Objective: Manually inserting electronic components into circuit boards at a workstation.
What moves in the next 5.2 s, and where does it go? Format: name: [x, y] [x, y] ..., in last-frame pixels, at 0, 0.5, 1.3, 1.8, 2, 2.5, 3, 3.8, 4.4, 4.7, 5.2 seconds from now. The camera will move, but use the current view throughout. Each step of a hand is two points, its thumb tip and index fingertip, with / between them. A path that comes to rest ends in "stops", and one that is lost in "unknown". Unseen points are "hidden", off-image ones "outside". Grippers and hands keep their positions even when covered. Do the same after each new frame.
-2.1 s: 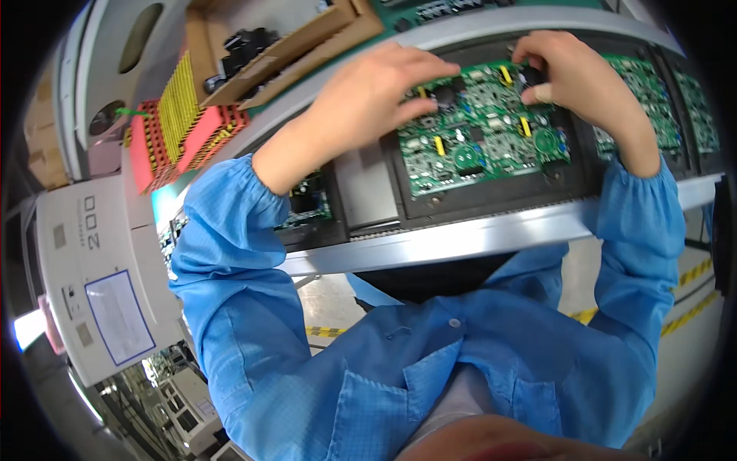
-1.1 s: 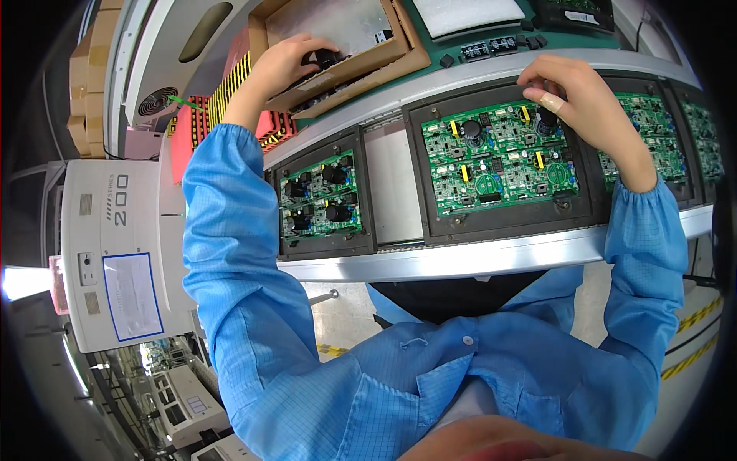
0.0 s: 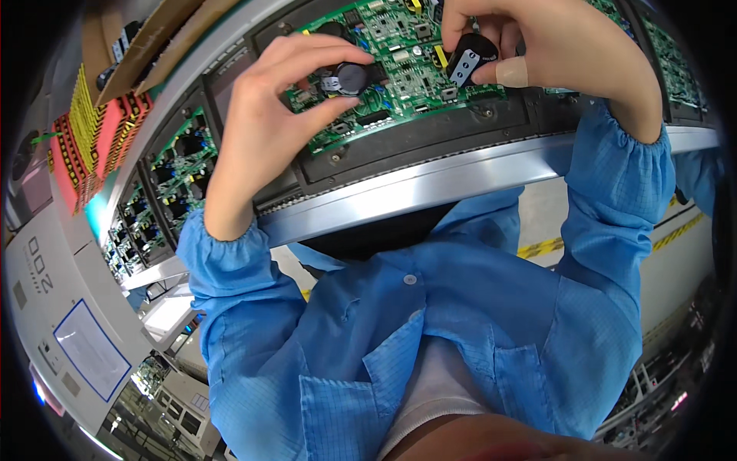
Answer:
black cylindrical capacitor: [347, 78] [349, 102] [349, 95] [346, 106] [350, 102] stops
left hand: [347, 104]/[364, 59] [345, 124]/[359, 81] [354, 115]/[358, 81] [343, 124]/[353, 89] [351, 123]/[357, 85] [350, 88]/[351, 63] [366, 74]/[369, 66] [303, 14]/outside [286, 3]/outside [256, 6]/outside [159, 45]/[162, 29]
right hand: [490, 74]/[460, 36] [491, 79]/[481, 44] [474, 84]/[467, 36] unknown

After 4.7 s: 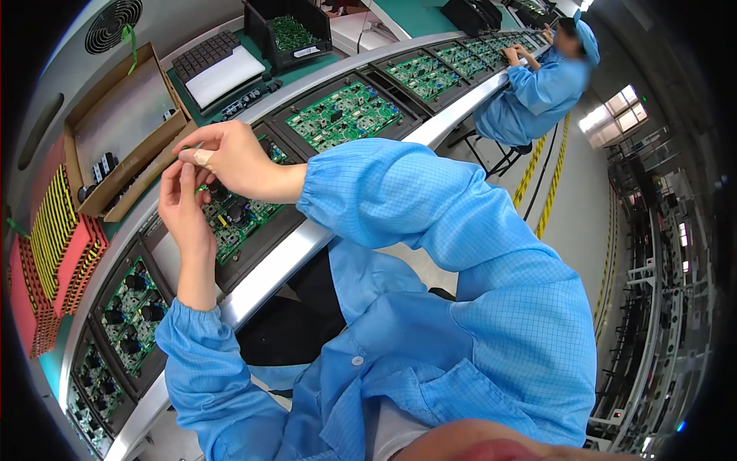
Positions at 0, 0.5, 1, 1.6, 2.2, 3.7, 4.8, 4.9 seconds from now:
small green component: [184, 159] hidden hidden [228, 192] [233, 194] hidden hidden hidden
small green component: hidden hidden [372, 77] [388, 111] [385, 111] hidden hidden hidden
left hand: [184, 163]/[188, 154] [134, 179]/[133, 172] [207, 162]/[208, 154] [224, 199]/[224, 185] [229, 200]/[228, 187] [319, 150]/[331, 140] [316, 152]/[325, 143] [316, 152]/[324, 145]
right hand: [183, 154]/[177, 155] [149, 147]/[145, 152] [376, 74]/[372, 70] [389, 110]/[388, 104] [387, 112]/[387, 104] [389, 98]/[390, 99] stops

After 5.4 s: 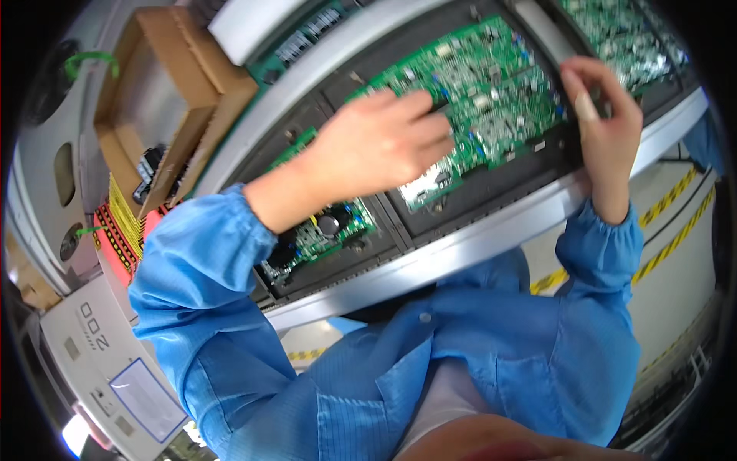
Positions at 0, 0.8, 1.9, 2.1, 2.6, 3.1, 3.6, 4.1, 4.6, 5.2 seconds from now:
left hand: [418, 151]/[425, 147] outside [428, 60]/[434, 47] [439, 59]/[439, 36] [466, 107]/[473, 99] [463, 119]/[467, 102] [331, 178]/[332, 166] [189, 260]/[182, 251] [153, 225]/[144, 219] [159, 218]/[148, 215]
right hand: [567, 80]/[565, 67] outside [527, 30]/[509, 7] [529, 32]/[511, 8] [526, 28]/[509, 6] [556, 36]/[543, 15] [563, 71]/[555, 58] [564, 24]/[549, 11] [161, 243]/[149, 240] [151, 211]/[145, 210]

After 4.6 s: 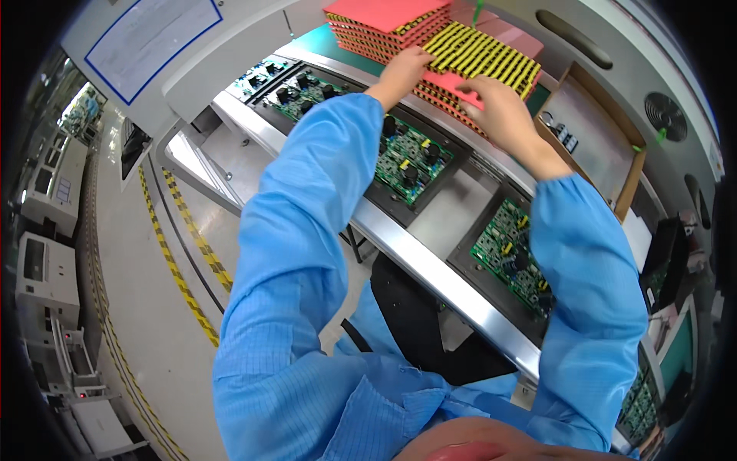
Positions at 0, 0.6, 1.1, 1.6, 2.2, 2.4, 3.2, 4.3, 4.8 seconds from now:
yellow and black component: hidden hidden [490, 76] [590, 288] [587, 292] [586, 293] [591, 294] hidden hidden
yellow and black component: hidden hidden [481, 75] [585, 281] [584, 286] [582, 293] [573, 318] hidden hidden
yellow and black component: hidden hidden [650, 245] [609, 319] [604, 316] [605, 316] [610, 318] hidden hidden
yellow and black component: hidden hidden [652, 253] [614, 324] [608, 320] [609, 321] [614, 324] hidden hidden
left hand: [422, 66]/[430, 56] [429, 75]/[435, 63] [499, 92]/[500, 74] [585, 290]/[593, 285] [585, 292]/[588, 287] [584, 292]/[587, 287] [567, 322]/[577, 321] [539, 288]/[548, 287] [446, 303]/[453, 299]
right hand: [463, 105]/[462, 88] [445, 71]/[447, 63] [643, 250]/[651, 240] [609, 323]/[618, 311] [603, 320]/[611, 307] [603, 321]/[612, 308] [611, 326]/[617, 316] [601, 336]/[607, 329] [527, 260]/[524, 253]

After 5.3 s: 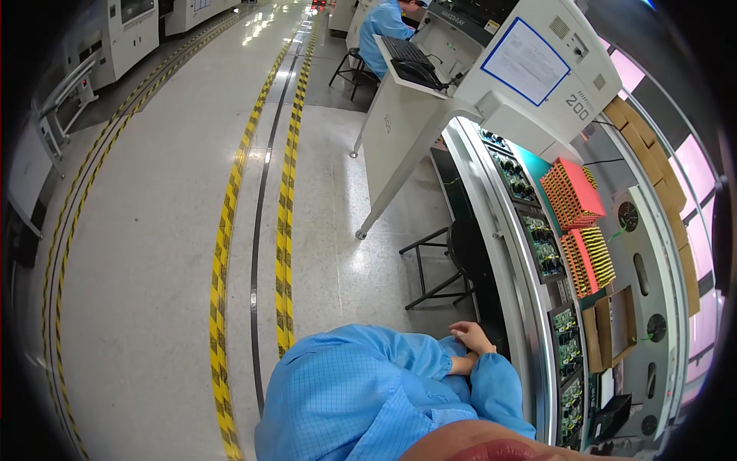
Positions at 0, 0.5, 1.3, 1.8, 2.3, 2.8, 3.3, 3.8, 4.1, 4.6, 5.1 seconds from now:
right hand: [453, 330]/[450, 326] [447, 337]/[447, 332] [448, 337]/[448, 332] [448, 337]/[448, 332] [448, 335]/[448, 330] [449, 338]/[449, 333] [449, 338]/[449, 333] [449, 340]/[449, 335] [445, 340]/[446, 337] [450, 341]/[449, 336] [542, 381]/[541, 376]

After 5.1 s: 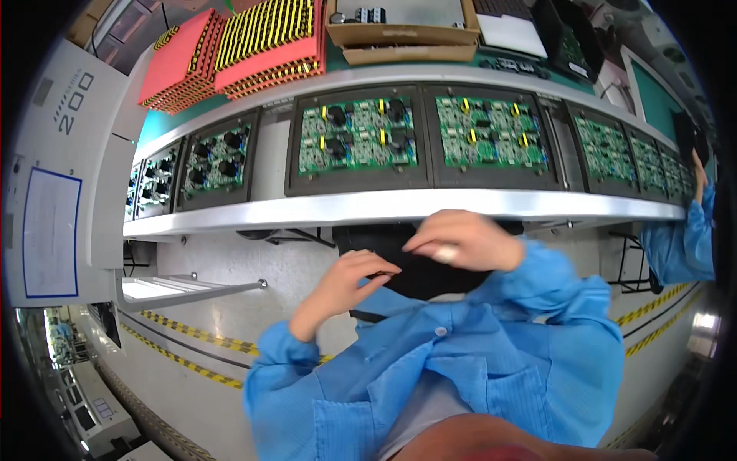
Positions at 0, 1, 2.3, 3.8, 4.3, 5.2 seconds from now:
black cylindrical capacitor: hidden hidden [531, 110] [528, 127] [530, 113] [530, 113]
black cylindrical capacitor: hidden hidden hidden [414, 9] [408, 4] [478, 140]
black cylindrical capacitor: [458, 25] [458, 25] [458, 25] [458, 25] [488, 61] [538, 148]
left hand: [383, 272]/[392, 261] [346, 10]/[354, 8] [480, 115]/[486, 100] outside [401, 14]/[417, 5] [475, 151]/[487, 135]
right hand: [421, 250]/[412, 245] [473, 1]/outside [538, 119]/[537, 100] [534, 137]/[526, 117] [478, 29]/[483, 22] [544, 156]/[536, 137]

